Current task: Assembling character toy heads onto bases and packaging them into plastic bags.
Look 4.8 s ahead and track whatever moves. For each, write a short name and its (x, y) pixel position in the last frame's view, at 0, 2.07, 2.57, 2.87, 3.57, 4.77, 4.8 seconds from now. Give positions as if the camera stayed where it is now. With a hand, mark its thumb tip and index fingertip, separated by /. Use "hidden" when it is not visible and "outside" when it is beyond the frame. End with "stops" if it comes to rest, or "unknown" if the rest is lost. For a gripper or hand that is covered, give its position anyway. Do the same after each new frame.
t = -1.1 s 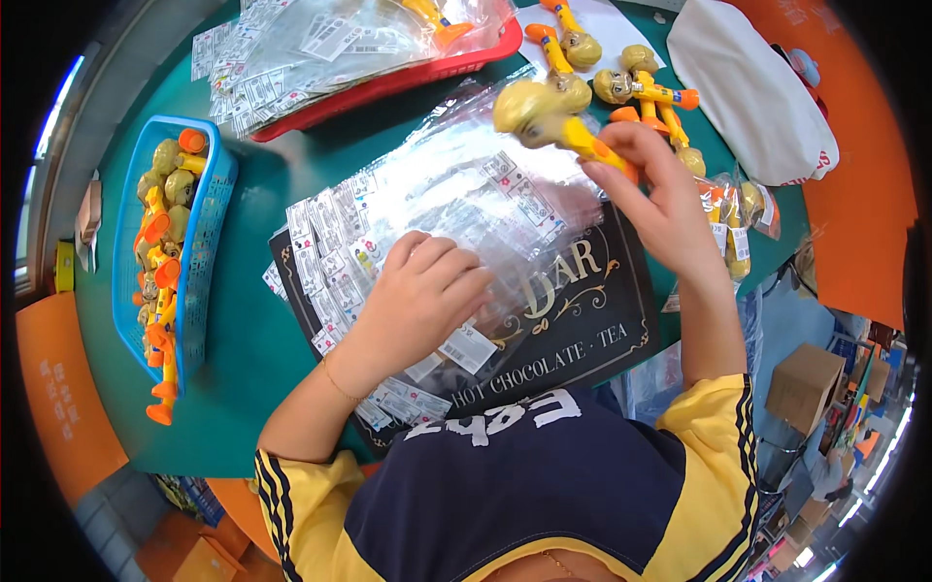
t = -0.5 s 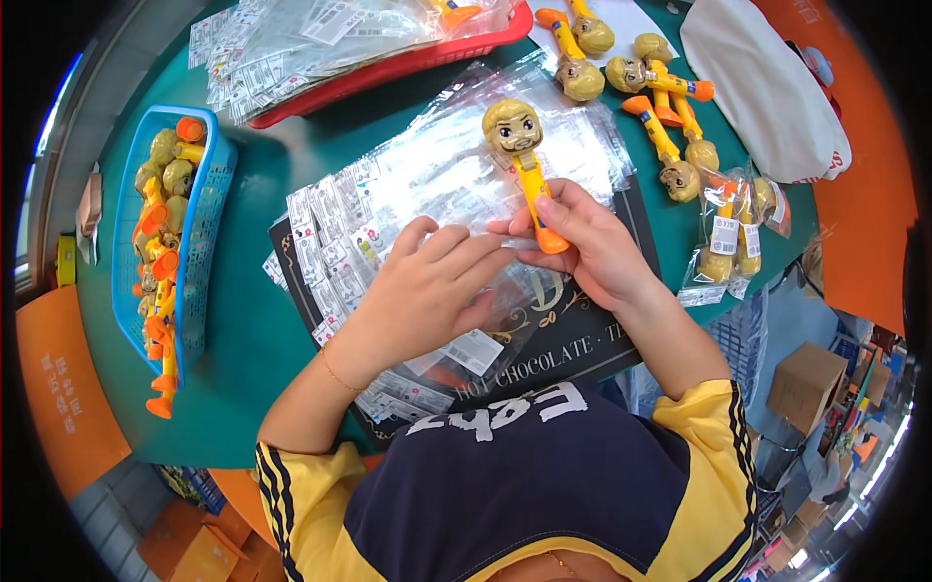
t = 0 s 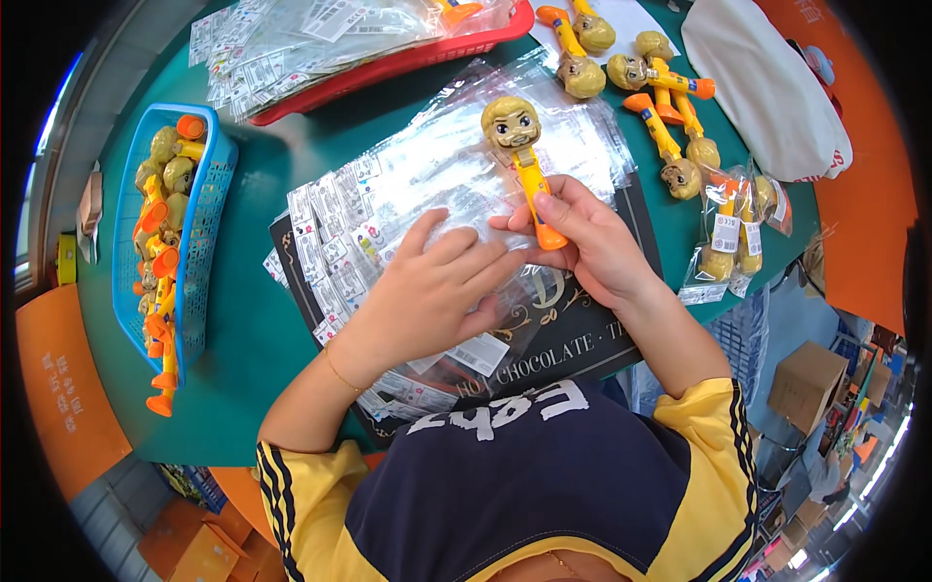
yellow character toy with gold head and orange base: (527, 169) (554, 267) (540, 277) (530, 288) (507, 258) (504, 239) (504, 237)
clear plastic bag with barcode label: (492, 320) (490, 330) (482, 335) (479, 333) (472, 302) stops
left hand: (486, 300)/(511, 261) (496, 311)/(509, 289) (492, 288)/(490, 265) (486, 261)/(494, 261) (456, 221)/(462, 232) (486, 285)/(493, 264) (484, 284)/(490, 266)
right hand: (545, 193)/(529, 194) (590, 261)/(572, 247) (581, 259)/(557, 262) (574, 262)/(550, 270) (560, 230)/(522, 230) (541, 202)/(520, 206) (541, 201)/(517, 204)

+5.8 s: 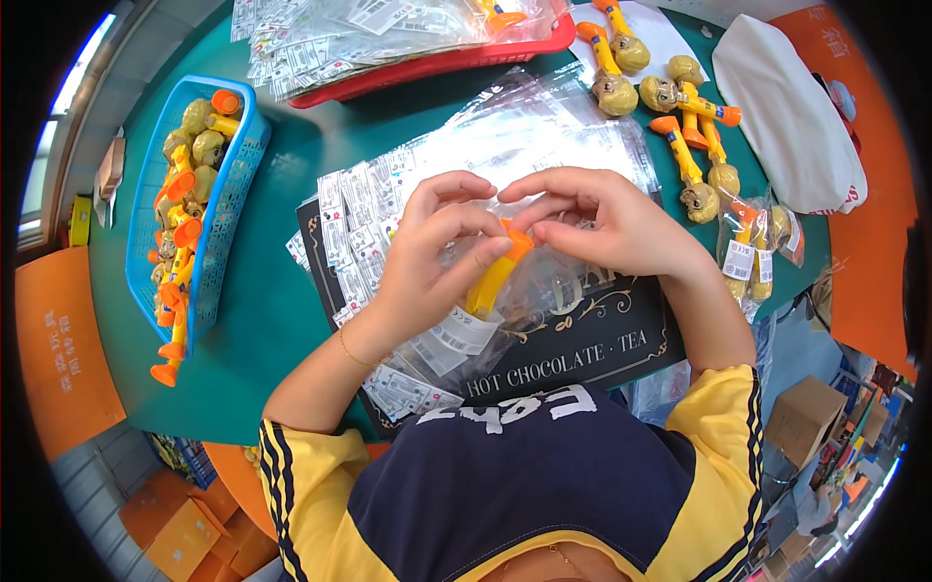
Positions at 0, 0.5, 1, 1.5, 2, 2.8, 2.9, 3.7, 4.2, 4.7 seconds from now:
yellow character toy with gold head and orange base: (491, 279) (452, 352) (458, 345) (468, 311) (481, 319) (481, 328) (483, 329) (472, 297) stops
clear plastic bag with barcode label: (473, 311) (455, 348) (458, 342) (468, 317) (477, 322) (481, 329) (482, 330) (470, 306) stops
left hand: (503, 248)/(497, 237) (477, 235)/(466, 214) (492, 270)/(487, 244) (510, 259)/(510, 224) (494, 254)/(506, 244) (504, 255)/(503, 255) (501, 254)/(502, 253) (463, 222)/(456, 223) (462, 218)/(468, 219) (450, 206)/(454, 206)
right hand: (546, 241)/(508, 205) (508, 307)/(486, 278) (517, 306)/(515, 292) (521, 244)/(523, 245) (556, 249)/(531, 248) (541, 279)/(526, 277) (540, 278)/(530, 278) (513, 246)/(512, 234) (509, 242)/(517, 244) (505, 228)/(511, 234)

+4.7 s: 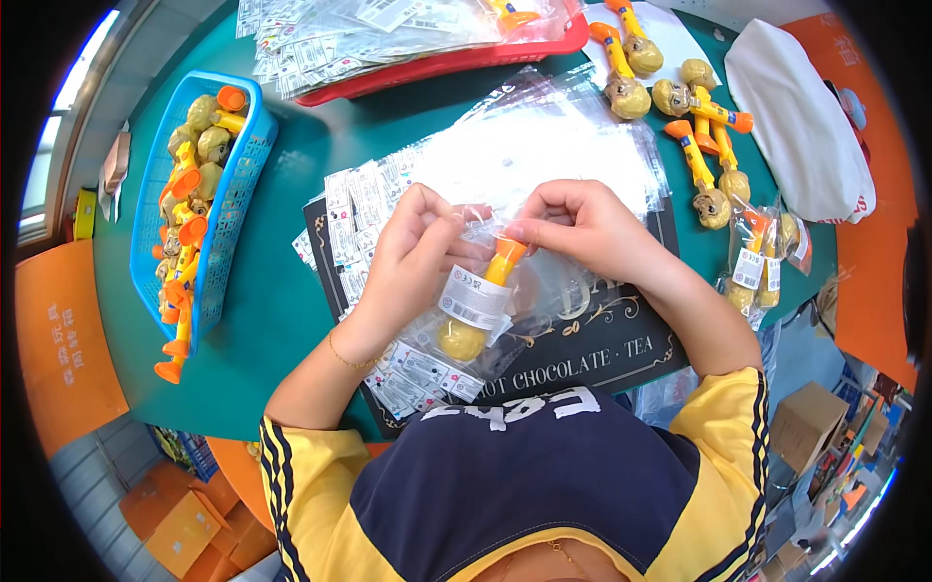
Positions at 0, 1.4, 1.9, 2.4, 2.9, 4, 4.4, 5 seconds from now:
yellow character toy with gold head and orange base: (481, 295) (499, 322) (500, 286) (499, 288) (501, 289) (514, 279) (514, 286) (510, 288)
clear plastic bag with barcode label: (475, 303) (494, 325) (494, 298) (491, 299) (495, 299) (511, 291) stops
left hand: (459, 209)/(463, 209) (491, 232)/(505, 203) (446, 193)/(467, 170) (430, 191)/(461, 183) (436, 201)/(462, 193) (463, 211)/(472, 207) stops
right hand: (514, 232)/(519, 238) (526, 211)/(525, 193) (715, 385)/(713, 376) (620, 263)/(607, 245) (541, 216)/(529, 193) (557, 210)/(556, 201) (552, 216)/(533, 195) (552, 215)/(532, 200)

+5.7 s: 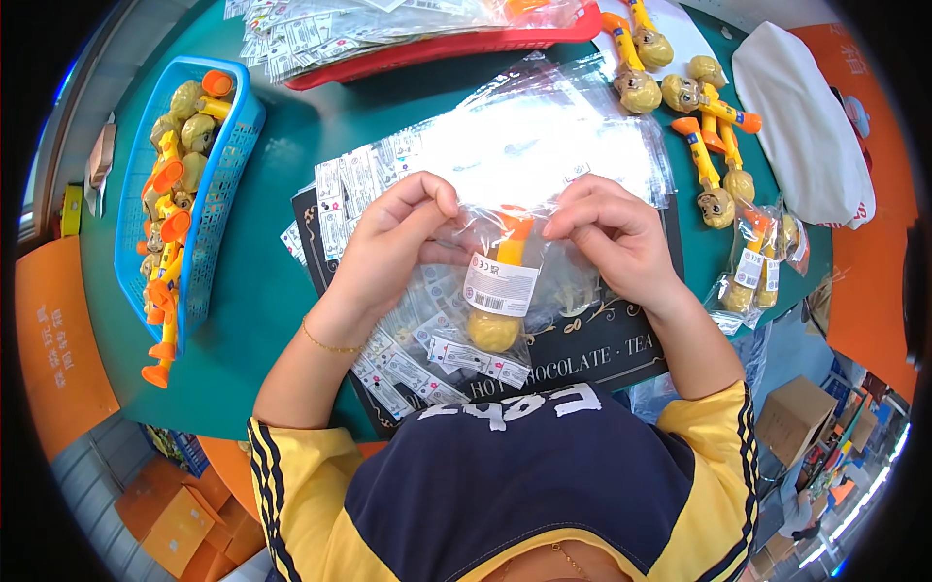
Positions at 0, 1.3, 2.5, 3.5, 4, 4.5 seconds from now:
yellow character toy with gold head and orange base: (502, 282) (498, 271) (516, 304) (527, 324) (712, 292) (748, 300)
clear plastic bag with barcode label: (498, 291) (492, 283) (513, 311) (522, 332) (698, 299) (739, 311)
bagged yellow toy with barcode label: (770, 272) (770, 272) (770, 272) (770, 272) (770, 272) (792, 293)
left hand: (446, 201)/(449, 208) (466, 218)/(473, 216) (520, 257)/(521, 234) (505, 264)/(520, 264) (522, 307)/(548, 256) (515, 291)/(539, 242)
right hand: (576, 224)/(554, 235) (609, 214)/(589, 213) (528, 270)/(512, 207) (556, 300)/(542, 248) (724, 259)/(743, 246) (755, 272)/(764, 249)

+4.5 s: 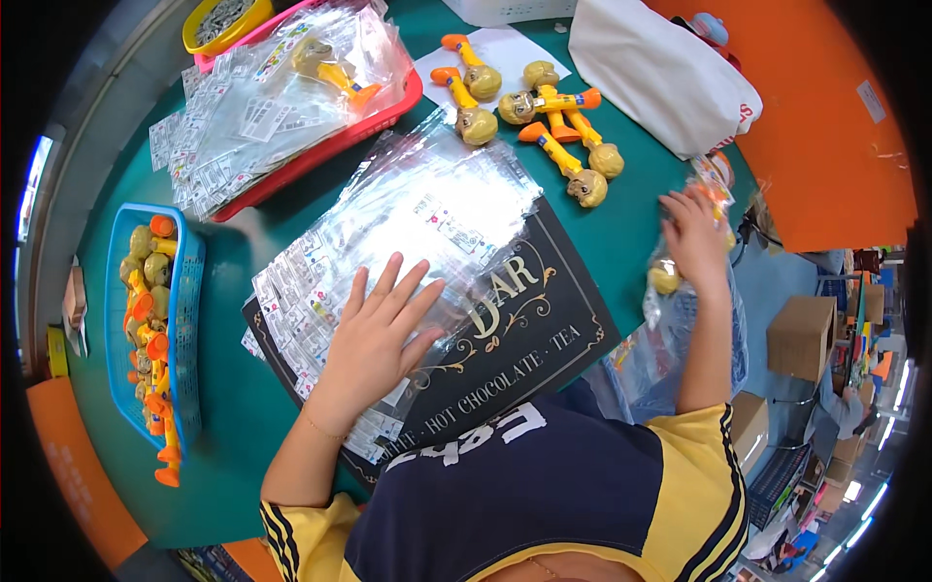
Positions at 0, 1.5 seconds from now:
yellow character toy with gold head and orange base: (565, 162) (445, 243)
left hand: (435, 332)/(438, 284) (415, 324)/(403, 290)
right hand: (671, 227)/(671, 201) (452, 206)/(435, 217)

